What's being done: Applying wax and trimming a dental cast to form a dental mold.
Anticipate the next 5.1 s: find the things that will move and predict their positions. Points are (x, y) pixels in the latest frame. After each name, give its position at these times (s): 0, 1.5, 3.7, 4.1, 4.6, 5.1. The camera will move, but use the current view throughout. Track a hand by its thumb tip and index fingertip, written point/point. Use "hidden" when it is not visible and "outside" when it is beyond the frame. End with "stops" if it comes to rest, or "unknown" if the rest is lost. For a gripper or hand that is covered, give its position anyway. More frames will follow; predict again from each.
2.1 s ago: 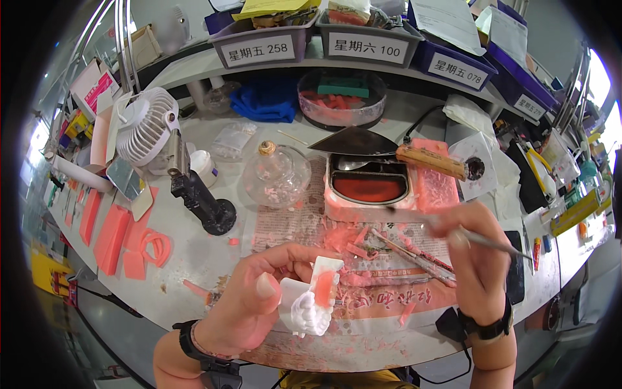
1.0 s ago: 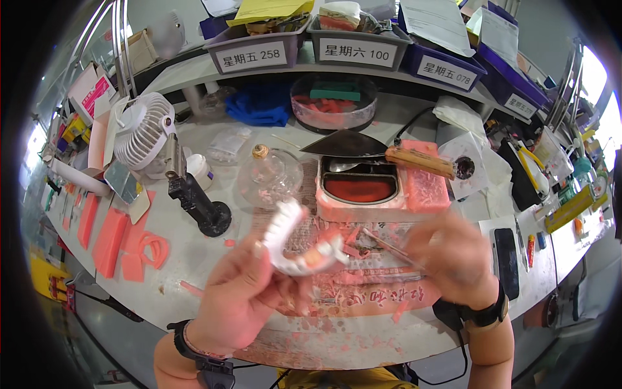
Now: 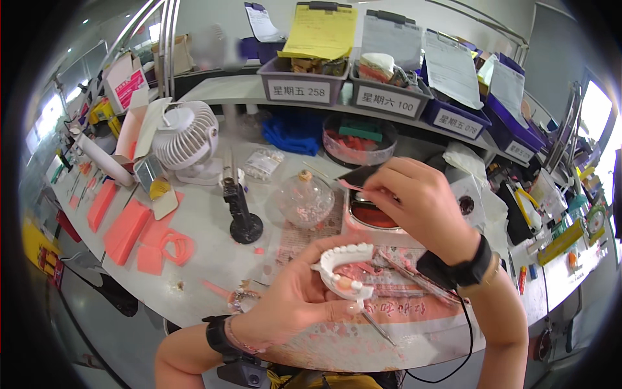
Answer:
white dental cast with pink wax: (345, 272) (322, 280) (314, 282) (312, 290) (323, 301) (310, 301)
carving knife with pink wax-coated handle: (397, 291) (397, 291) hidden (393, 197) (362, 162) (405, 347)
small pink wax strip: (351, 186) (359, 224) hidden hidden hidden hidden
left hand: (362, 311)/(356, 239) (351, 311)/(328, 264) (327, 283)/(304, 264) (322, 301)/(297, 272) (346, 316)/(318, 286) (339, 315)/(313, 286)
right hand: (374, 195)/(378, 189) (378, 241)/(378, 235) (391, 301)/(393, 293) (389, 234)/(392, 229) (332, 171)/(328, 163) (359, 336)/(386, 322)

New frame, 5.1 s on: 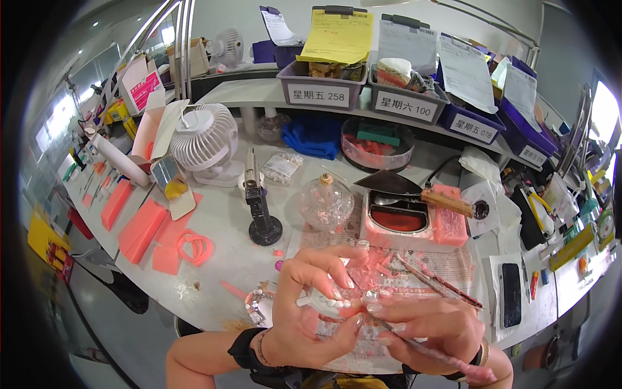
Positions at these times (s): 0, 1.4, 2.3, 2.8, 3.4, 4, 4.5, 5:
white dental cast with pink wax: (330, 304) (350, 300) (344, 305) (350, 309) (342, 307) (345, 296) (368, 292) (363, 311)
carving knife with pink wax-coated handle: (423, 348) (485, 277) (430, 356) (461, 313) (438, 353) (448, 289) (377, 161) (462, 322)
left hand: (358, 318)/(335, 290) (370, 321)/(353, 286) (368, 320)/(355, 293) (363, 325)/(350, 294) (368, 320)/(346, 295) (363, 317)/(347, 278) (363, 274)/(390, 268) (377, 334)/(398, 272)
right hand: (377, 338)/(405, 324) (462, 285)/(460, 276) (381, 335)/(412, 331) (415, 308)/(445, 300) (392, 334)/(420, 332) (429, 277)/(447, 277) (343, 164)/(345, 166) (403, 328)/(423, 305)

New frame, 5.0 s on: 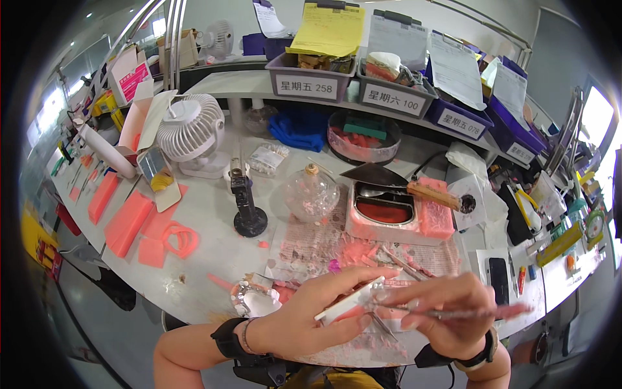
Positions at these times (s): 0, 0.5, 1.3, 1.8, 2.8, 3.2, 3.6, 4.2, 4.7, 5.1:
white dental cast with pink wax: (350, 302) (355, 312) (357, 312) (356, 313) (329, 289) (323, 296) (326, 295) stops
carving knife with pink wax-coated handle: (452, 313) (435, 346) (436, 344) (439, 366) (451, 248) (439, 342) (437, 346) (441, 323) (441, 330) (436, 340)
left hand: (365, 326)/(386, 263) (357, 336)/(389, 275) (364, 333)/(390, 280) (365, 335)/(394, 282) (335, 295)/(336, 256) (338, 314)/(332, 269) (342, 307)/(337, 269) (354, 318)/(344, 274) (352, 316)/(348, 275) (345, 310)/(346, 276)
right hand: (392, 319)/(412, 295) (380, 347)/(412, 330) (392, 333)/(412, 331) (387, 352)/(402, 346) (401, 256)/(407, 241) (375, 345)/(402, 330) (374, 344)/(404, 331) (390, 334)/(414, 321) (391, 338)/(413, 330) (380, 345)/(403, 332)

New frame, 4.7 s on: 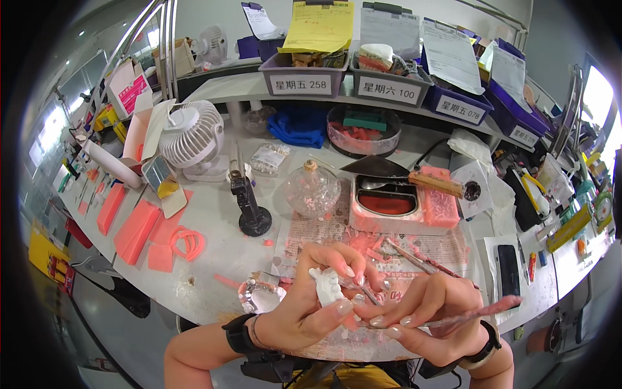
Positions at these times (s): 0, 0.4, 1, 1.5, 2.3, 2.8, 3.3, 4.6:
white dental cast with pink wax: (330, 291) (329, 290) (330, 289) (329, 291) (326, 292) (327, 292) (329, 290) (371, 281)
metal wax spatula: (369, 294) (369, 294) (369, 294) (369, 294) hidden hidden hidden (494, 207)
carving knife with pink wax-coated handle: (442, 321) (437, 332) (443, 318) (405, 267) (409, 274) stops
left hand: (352, 308)/(347, 268) (346, 303)/(344, 268) (345, 293)/(342, 264) (357, 318)/(343, 266) (342, 320)/(338, 270) (341, 315)/(341, 269) (343, 306)/(345, 259) (391, 323)/(374, 247)
right hand: (393, 330)/(415, 321) (383, 338)/(404, 323) (392, 332)/(412, 323) (428, 281)/(433, 275) (361, 322)/(354, 307) (354, 318)/(350, 303) (358, 315)/(352, 304) (499, 213)/(500, 210)

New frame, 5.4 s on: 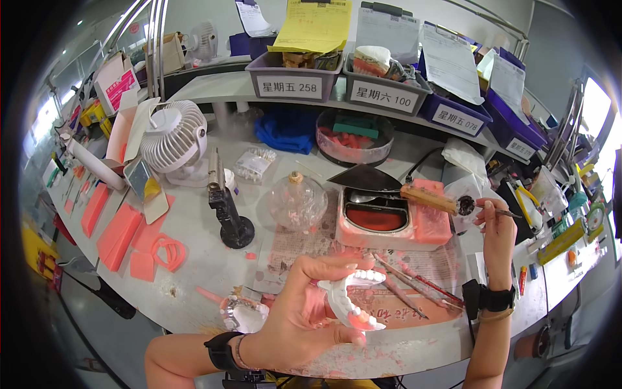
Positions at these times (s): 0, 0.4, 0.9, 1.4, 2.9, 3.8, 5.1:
metal wax spatula: (494, 210) (495, 212) (453, 239) (434, 245) (478, 301) (454, 323) (439, 310)
left hand: (364, 341)/(350, 272) (365, 337)/(358, 263) (368, 338)/(370, 271) (369, 337)/(347, 272) (368, 346)/(341, 278) (366, 339)/(337, 274) (373, 334)/(346, 277)
right hand: (489, 202)/(481, 205) (488, 204)/(480, 206) (449, 236)/(440, 234) (422, 246)/(416, 238) (478, 295)/(454, 304) (469, 333)/(455, 322) (445, 318)/(432, 312)

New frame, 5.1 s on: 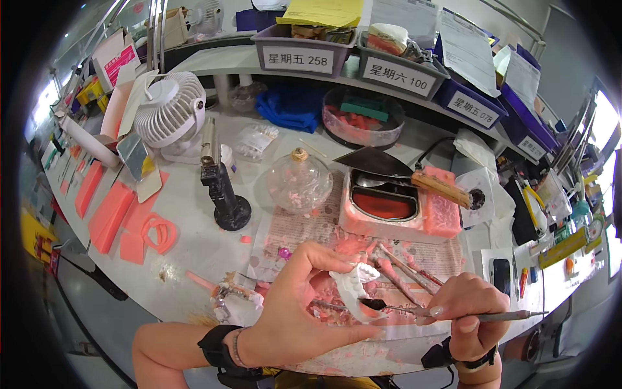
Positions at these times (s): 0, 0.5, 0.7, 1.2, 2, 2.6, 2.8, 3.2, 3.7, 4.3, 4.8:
white dental cast with pink wax: (357, 293) (355, 290) (357, 289) (357, 290) (364, 294) (368, 299) (369, 299) (367, 302) (377, 309) (379, 313) (383, 314)
metal wax spatula: (452, 313) (472, 237) (454, 238) (416, 342) (494, 273) (472, 330) (472, 329) (458, 310) (456, 226) (457, 353) (456, 362)
left hand: (375, 333)/(349, 270) (375, 325)/(346, 264) (372, 335)/(350, 258) (375, 332)/(351, 258) (369, 356)/(352, 253) (370, 360)/(353, 268) (370, 356)/(354, 268) (366, 358)/(354, 269) (360, 368)/(371, 258) (359, 349)/(381, 258) (360, 344)/(392, 261)
right hand: (458, 322)/(442, 313) (461, 235)/(448, 238) (447, 241)/(437, 234) (410, 375)/(415, 350) (494, 265)/(473, 273) (503, 334)/(475, 328) (503, 336)/(476, 325) (488, 280)/(466, 300) (458, 226)/(445, 223) (480, 382)/(464, 355) outside/(466, 369)

